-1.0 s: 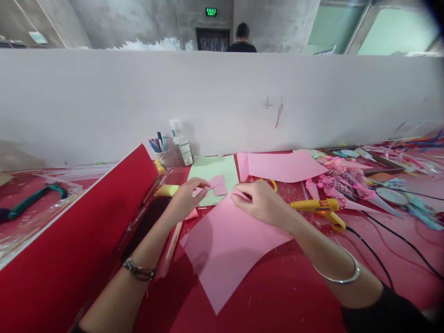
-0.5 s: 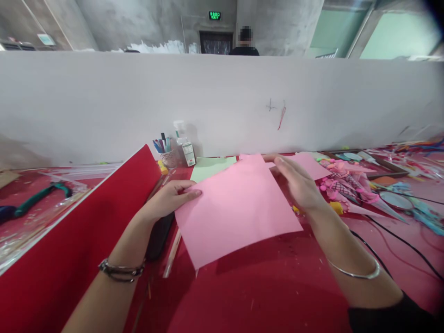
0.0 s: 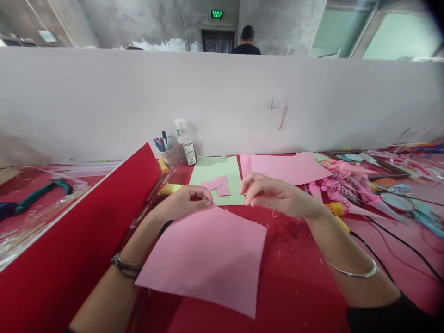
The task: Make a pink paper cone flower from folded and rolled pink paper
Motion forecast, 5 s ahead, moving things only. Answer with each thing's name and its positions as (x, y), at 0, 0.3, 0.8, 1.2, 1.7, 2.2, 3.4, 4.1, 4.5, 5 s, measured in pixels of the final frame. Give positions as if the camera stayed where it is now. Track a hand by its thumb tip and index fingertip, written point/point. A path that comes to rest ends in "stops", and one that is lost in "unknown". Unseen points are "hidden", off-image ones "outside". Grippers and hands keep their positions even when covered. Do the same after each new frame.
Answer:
pink paper sheet: (208, 257) (198, 249) (223, 254) (229, 230) (237, 214) (239, 224) (242, 222) (240, 208) (238, 198) (238, 197)
left hand: (214, 202)/(212, 206) (196, 200)/(196, 203) (216, 202)/(219, 196) (211, 184)/(218, 179) (231, 201)/(233, 206) (235, 202)/(238, 211) (243, 209)/(245, 219) (237, 203)/(239, 214) (236, 203)/(237, 215) (238, 202)/(236, 229)
right hand: (254, 203)/(244, 209) (259, 207)/(223, 215) (255, 221)/(253, 227) (240, 197)/(253, 200) (244, 186)/(249, 185) (243, 188)/(243, 189) (254, 176)/(257, 165) (264, 167)/(270, 186) (257, 167)/(265, 185) (257, 169)/(266, 187)

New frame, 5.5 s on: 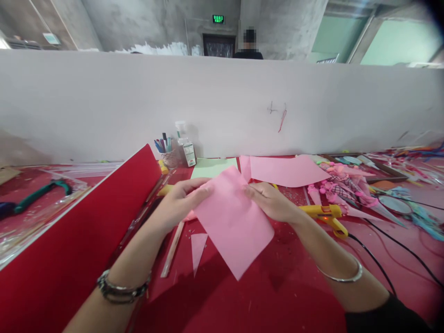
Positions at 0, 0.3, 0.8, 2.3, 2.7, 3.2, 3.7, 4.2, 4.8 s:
pink paper sheet: (234, 220) (234, 250) (238, 247) (230, 235) (234, 217) (229, 222) (234, 228) (229, 215) (233, 216)
left hand: (214, 187)/(219, 185) (228, 214)/(228, 212) (228, 210)/(220, 220) (226, 204)/(219, 211) (188, 185)/(186, 192) (215, 200)/(208, 210) (220, 204)/(211, 213) (216, 198)/(208, 204) (217, 199)/(216, 202)
right hand: (244, 188)/(259, 201) (232, 220)/(248, 230) (241, 212)/(247, 221) (232, 208)/(241, 216) (248, 195)/(253, 203) (245, 196)/(243, 204) (248, 200)/(247, 206) (263, 179)/(263, 187) (242, 198)/(243, 204)

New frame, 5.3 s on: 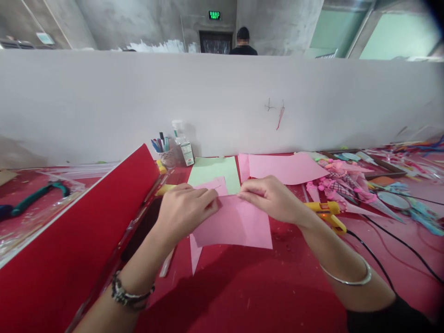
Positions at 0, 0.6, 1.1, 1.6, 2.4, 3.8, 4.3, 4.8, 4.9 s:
pink paper sheet: (234, 223) (225, 185) (219, 198) (224, 215) (223, 221) (246, 266) (247, 268) (254, 267) (261, 267)
left hand: (209, 195)/(207, 205) (214, 211)/(222, 211) (232, 217)/(230, 204) (231, 227)/(225, 214) (229, 233)/(226, 215) (231, 240)/(233, 224) stops
right hand: (241, 195)/(249, 205) (257, 169)/(257, 180) (219, 236)/(226, 210) (222, 243)/(223, 224) (226, 240)/(225, 229) (275, 241)/(270, 227) (279, 249)/(274, 253) (282, 260)/(278, 243) (283, 263)/(278, 249)

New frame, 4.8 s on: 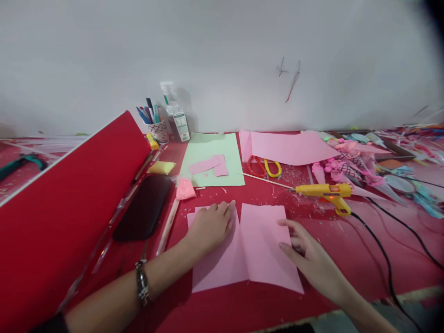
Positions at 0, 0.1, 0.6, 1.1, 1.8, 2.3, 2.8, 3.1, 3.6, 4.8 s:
pink paper sheet: (253, 246) (260, 246) (292, 247) (270, 233) (268, 239) (257, 234) (254, 233) (255, 232) stops
pink paper half sheet: (219, 254) (218, 255) (221, 252) (204, 254) (191, 249) stops
left hand: (230, 218)/(234, 203) (230, 218)/(234, 203) (230, 219)/(234, 203) (213, 222)/(221, 205) (245, 252)/(251, 217) (249, 252)/(249, 214) (254, 249)/(248, 215) (253, 249)/(248, 214) (253, 251)/(248, 213) (250, 268)/(257, 235)
right hand: (283, 240)/(279, 224) (284, 243)/(278, 230) (305, 246)/(298, 246) (298, 237)/(278, 219) (293, 244)/(284, 244) (265, 226)/(269, 230) (258, 219)/(261, 225) stops

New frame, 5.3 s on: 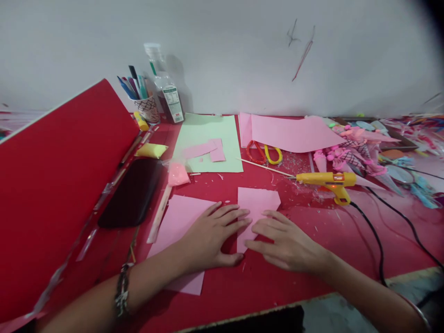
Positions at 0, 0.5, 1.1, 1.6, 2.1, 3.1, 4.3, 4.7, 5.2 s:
pink paper sheet: (255, 213) (255, 214) (256, 213) (261, 207) (242, 256) (236, 225) (238, 213) (234, 220) (233, 220)
left hand: (243, 259)/(254, 223) (242, 260)/(257, 223) (240, 258)/(257, 220) (253, 232)/(261, 213) (228, 211)/(235, 214) (217, 248)/(221, 246) (222, 243)/(242, 237) (205, 251)/(221, 244) (199, 251)/(217, 246)
right hand: (261, 248)/(247, 245) (284, 239)/(266, 229) (289, 216)/(277, 199) (277, 217)/(267, 195) (273, 271)/(259, 224) (250, 238)/(243, 236) (243, 225)/(247, 226) (246, 225)/(241, 212) (253, 238)/(231, 241)

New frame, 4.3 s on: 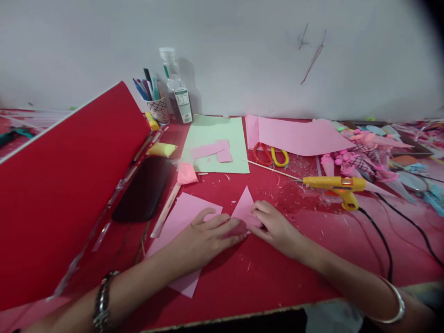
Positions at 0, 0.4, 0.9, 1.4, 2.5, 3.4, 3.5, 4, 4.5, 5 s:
pink paper sheet: (243, 213) (240, 219) (239, 220) (242, 219) (267, 227) (268, 228) (268, 228) (268, 228) (267, 229) (263, 226)
left hand: (228, 241)/(247, 236) (211, 248)/(227, 242) (206, 247)/(223, 244) (199, 246)/(220, 245) (240, 228)/(247, 217) (244, 221)/(253, 209) (244, 221)/(253, 211) (247, 223)/(256, 208) (253, 228)/(262, 214) (261, 234)/(271, 224)
right hand: (248, 225)/(252, 226) (251, 225)/(246, 212) (258, 238)/(237, 240) (281, 232)/(259, 231) (272, 206)/(261, 215) (273, 206)/(264, 204) (273, 207)/(264, 205) (277, 206)/(270, 205) (281, 212)/(272, 210) (286, 223)/(279, 212)

